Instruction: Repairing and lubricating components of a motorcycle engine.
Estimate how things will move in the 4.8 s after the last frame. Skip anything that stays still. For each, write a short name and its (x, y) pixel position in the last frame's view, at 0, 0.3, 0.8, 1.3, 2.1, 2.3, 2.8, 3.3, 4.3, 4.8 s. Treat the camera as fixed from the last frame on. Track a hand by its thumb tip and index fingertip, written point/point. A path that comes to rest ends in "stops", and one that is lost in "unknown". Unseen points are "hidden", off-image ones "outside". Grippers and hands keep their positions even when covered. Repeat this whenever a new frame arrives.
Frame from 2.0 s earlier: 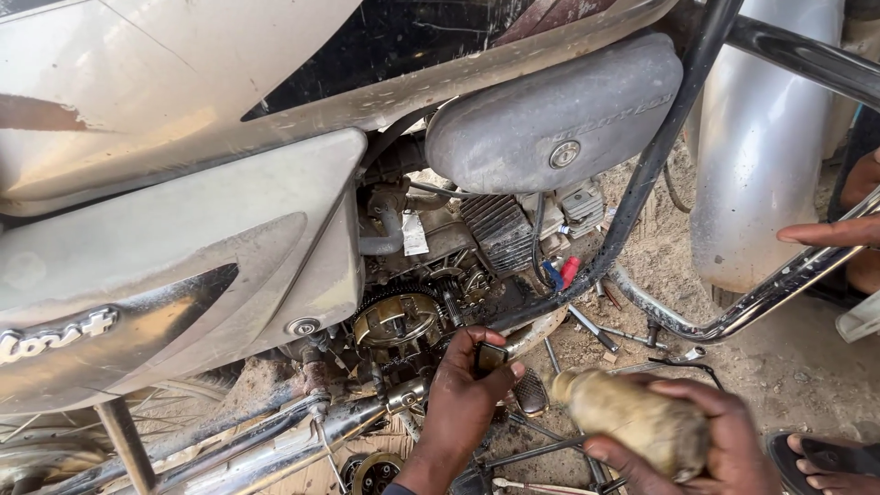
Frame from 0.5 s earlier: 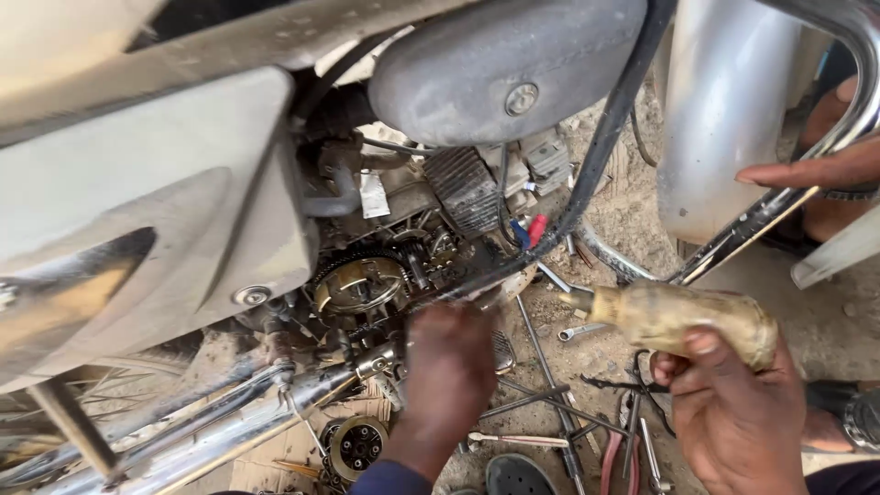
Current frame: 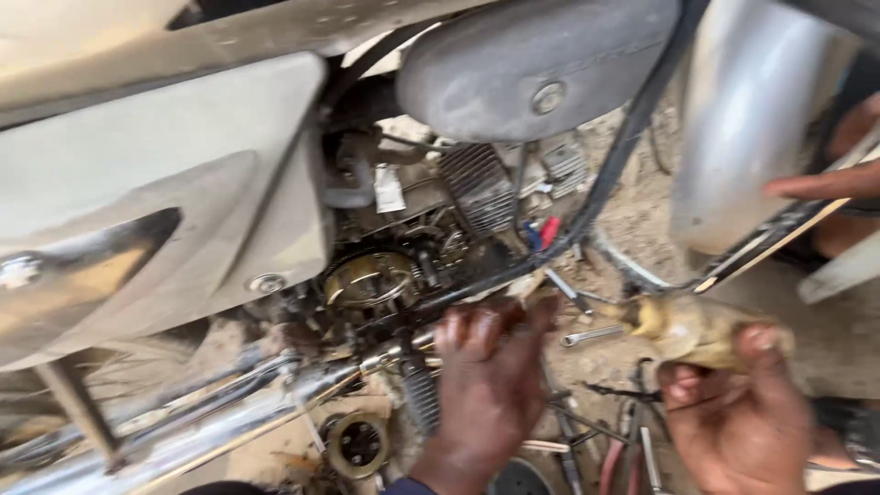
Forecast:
yellowed plastic oil squeeze bottle: (698, 333) (685, 331) (654, 356) (634, 361) (705, 338) (682, 340) (682, 338) (677, 337) (659, 338) (668, 339)
small square mesh oil filter screen: (496, 316) (486, 313) (505, 320) (518, 326) (535, 347) (510, 359) (504, 337) (511, 337) (546, 350) (486, 323)
left hand: (532, 342)/(550, 312) (508, 325)/(509, 306) (504, 329)/(506, 304) (505, 319)/(505, 316) (501, 340)/(500, 345) (488, 330)/(483, 345) (505, 320)/(504, 324) (501, 354)/(505, 345) (523, 344)/(525, 329) (474, 329)/(480, 316)
right hand: (766, 337)/(729, 341) (764, 336)/(731, 341) (632, 372)/(677, 329) (610, 377)/(670, 337) (703, 336)/(720, 329) (696, 343)/(710, 328) (717, 333)/(702, 326) (739, 327)/(695, 328) (707, 331)/(691, 339) (720, 330)/(695, 338)

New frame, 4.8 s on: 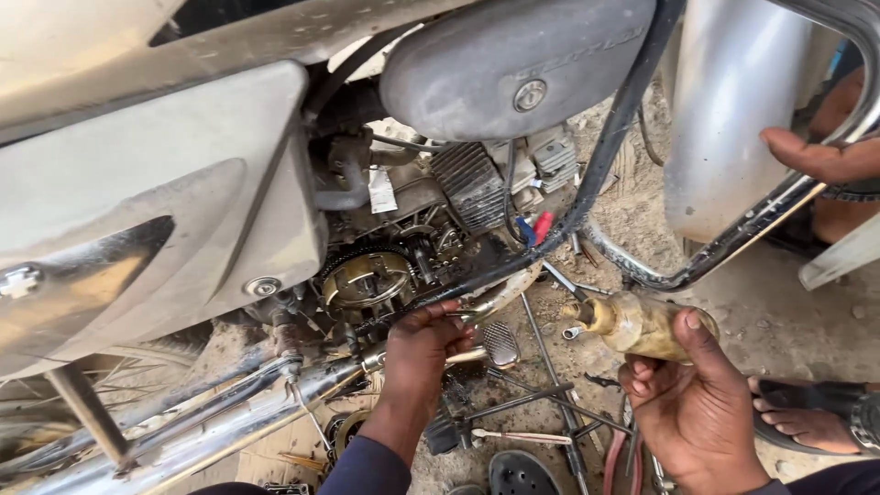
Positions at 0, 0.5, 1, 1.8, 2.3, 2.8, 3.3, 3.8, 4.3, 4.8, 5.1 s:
yellowed plastic oil squeeze bottle: (645, 326) (651, 329) (662, 324) (659, 329) (670, 328) (634, 329) (594, 427) (536, 439) (462, 449) (461, 441) (463, 440)
small square mesh oil filter screen: (467, 316) (451, 287) hidden hidden hidden hidden hidden hidden hidden hidden hidden
round splined metal clutch hub: (352, 433) (352, 433) (352, 433) (352, 433) (352, 433) (352, 433) (352, 433) (352, 433) (352, 433) (344, 415) (346, 413)
left hand: (456, 323)/(462, 310) (440, 300)/(449, 297) (426, 295)/(437, 289) (434, 288)/(437, 278) (447, 330)/(447, 326) (463, 457)/(438, 445) (407, 395)/(386, 408) (344, 392)/(327, 404) (360, 456)/(354, 449) (382, 440)/(361, 393) (375, 438)/(344, 392)
right hand: (695, 315)/(672, 324) (699, 316)/(667, 320) (713, 312)/(684, 319) (713, 316)/(678, 321) (741, 306)/(674, 314) (653, 298)/(623, 306) (598, 437)/(622, 435) (533, 458)/(557, 435) (460, 469)/(481, 435) (458, 463)/(485, 423) (459, 457)/(483, 420)

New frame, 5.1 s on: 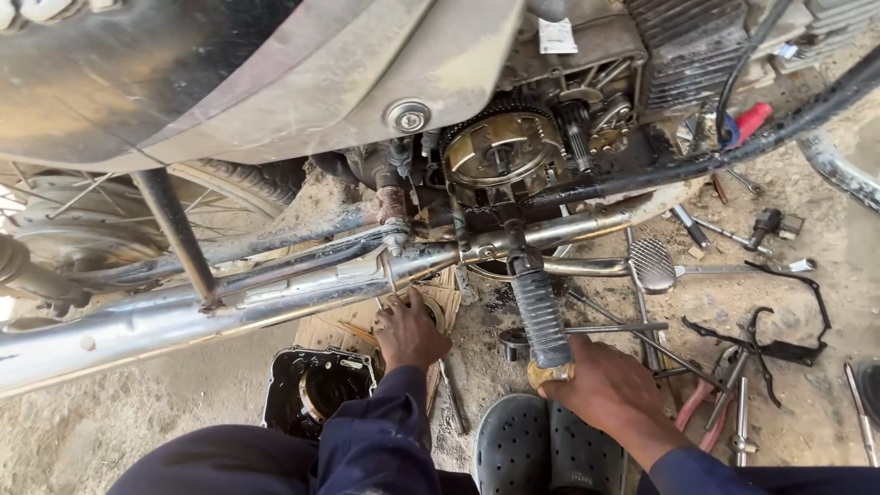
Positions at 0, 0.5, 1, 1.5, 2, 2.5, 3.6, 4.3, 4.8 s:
yellowed plastic oil squeeze bottle: (551, 373) (560, 375) (553, 374) (554, 371) (551, 370) (545, 383) hidden (783, 365) outside
round splined metal clutch hub: (419, 312) (425, 312) (416, 314) (418, 313) (429, 324) (441, 375) (480, 306) (495, 286) (534, 291)
left hand: (439, 344)/(410, 289) (445, 344)/(415, 287) (431, 337)/(405, 293) (430, 338)/(398, 283) (427, 289)/(431, 295) (428, 311)/(474, 365) (438, 246)/(523, 215) (474, 247)/(477, 242) (511, 267)/(476, 245)

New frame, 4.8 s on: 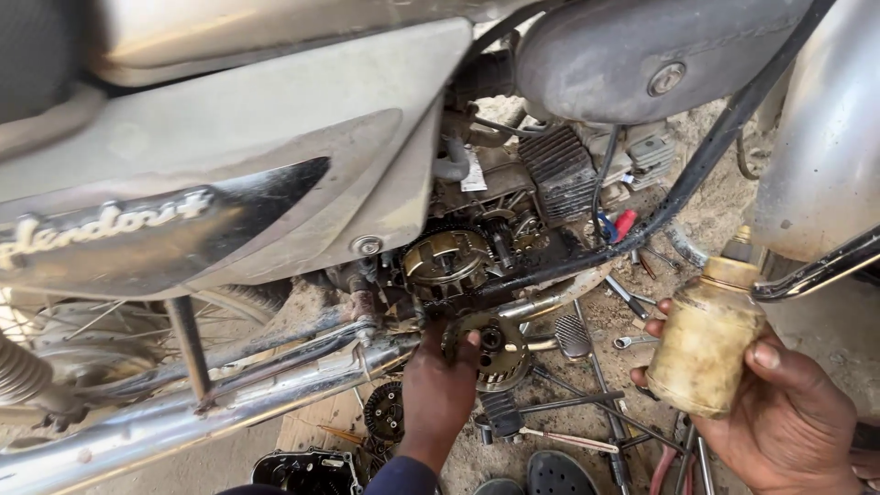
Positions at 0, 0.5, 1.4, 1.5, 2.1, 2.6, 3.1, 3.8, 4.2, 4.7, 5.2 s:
yellowed plastic oil squeeze bottle: (707, 337) (711, 328) (712, 317) (716, 318) (766, 339) (808, 315) (811, 307) (736, 350) (736, 344) (741, 333) (735, 330)
round splined metal clutch hub: (488, 351) (478, 358) (486, 349) (489, 348) (583, 324) (570, 328) stops
left hand: (470, 334)/(444, 320) (454, 347)/(444, 327) (508, 364)/(445, 329) (509, 364)/(445, 331) (605, 349)/(567, 297) (585, 358)/(563, 319) (595, 356)/(579, 298) (607, 362)/(555, 285) (600, 365)/(560, 283) (620, 364)/(561, 289) (591, 382)/(556, 289)
right hand: (756, 349)/(690, 288) (765, 329)/(694, 275) (774, 317)/(696, 266) (779, 316)/(700, 269) (823, 347)/(747, 302) outside/(794, 296) (855, 320)/(825, 289) (699, 370)/(738, 327) (701, 354)/(753, 320) (719, 347)/(754, 304) (711, 351)/(744, 301)

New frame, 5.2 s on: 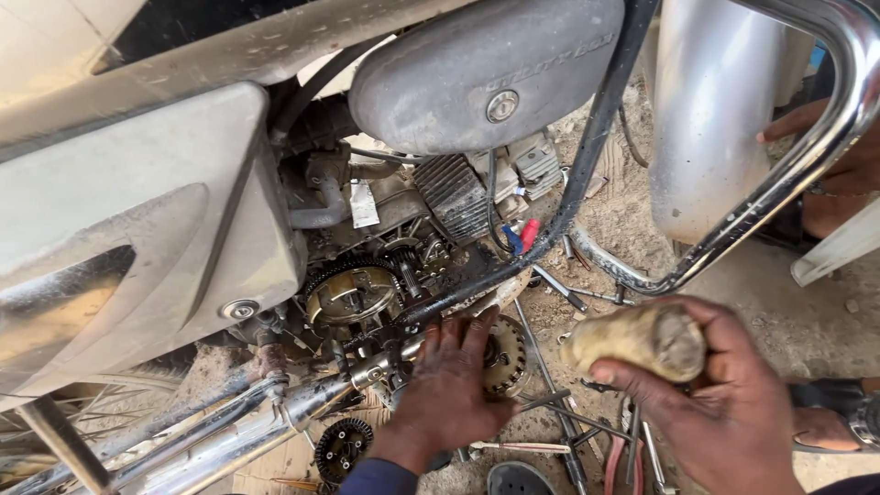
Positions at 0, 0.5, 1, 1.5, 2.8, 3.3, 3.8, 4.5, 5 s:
yellowed plastic oil squeeze bottle: (638, 344) (645, 355) (644, 358) (608, 373) (621, 349) (658, 341) (689, 324) (614, 372) (573, 389)
round splined metal clutch hub: (494, 353) (497, 352) (498, 353) (498, 351) (500, 358) (503, 349) (498, 351) (442, 364) (439, 384)
left hand: (520, 407)/(481, 311) (532, 394)/(469, 316) (507, 412)/(465, 313) (497, 397)/(471, 315) (463, 342)/(480, 322) (532, 351)/(476, 299) (522, 369)/(483, 308) (400, 327)/(476, 328) (369, 324)/(470, 339)
right hand: (617, 369)/(645, 311) (617, 384)/(645, 326) (615, 384)/(647, 329) (587, 398)/(617, 343) (607, 366)/(640, 319) (637, 353)/(677, 314) (721, 314)/(721, 309) (592, 390)/(632, 325) (534, 407)/(590, 343)

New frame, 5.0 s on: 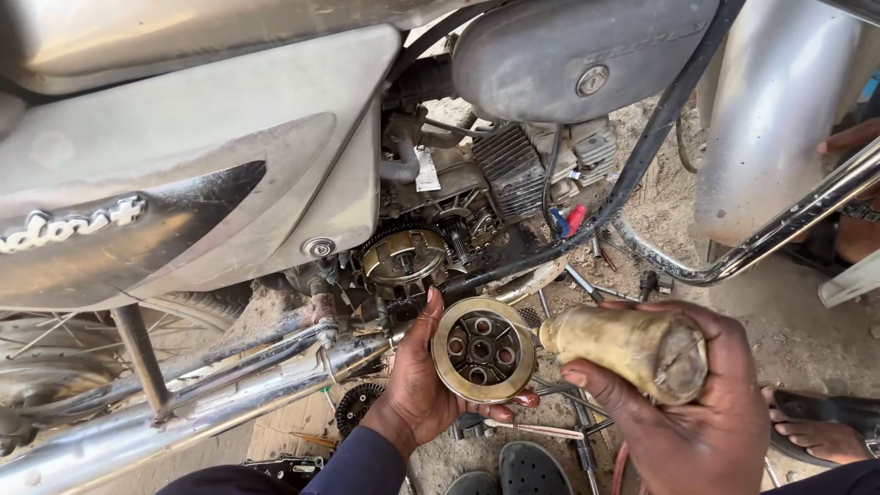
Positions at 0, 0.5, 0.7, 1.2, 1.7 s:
yellowed plastic oil squeeze bottle: (628, 351) (574, 364) (573, 356) (601, 343) (661, 322)
round splined metal clutch hub: (483, 349) (480, 356) (475, 344) (476, 330) (494, 314)
left hand: (424, 286)/(512, 312) (431, 297)/(506, 320) (429, 296)/(490, 310) (463, 303)/(486, 299) (519, 355)/(474, 276)
right hand: (589, 365)/(647, 311) (552, 391)/(581, 325) (553, 379)/(581, 320) (583, 365)/(612, 310) (622, 335)/(660, 299)

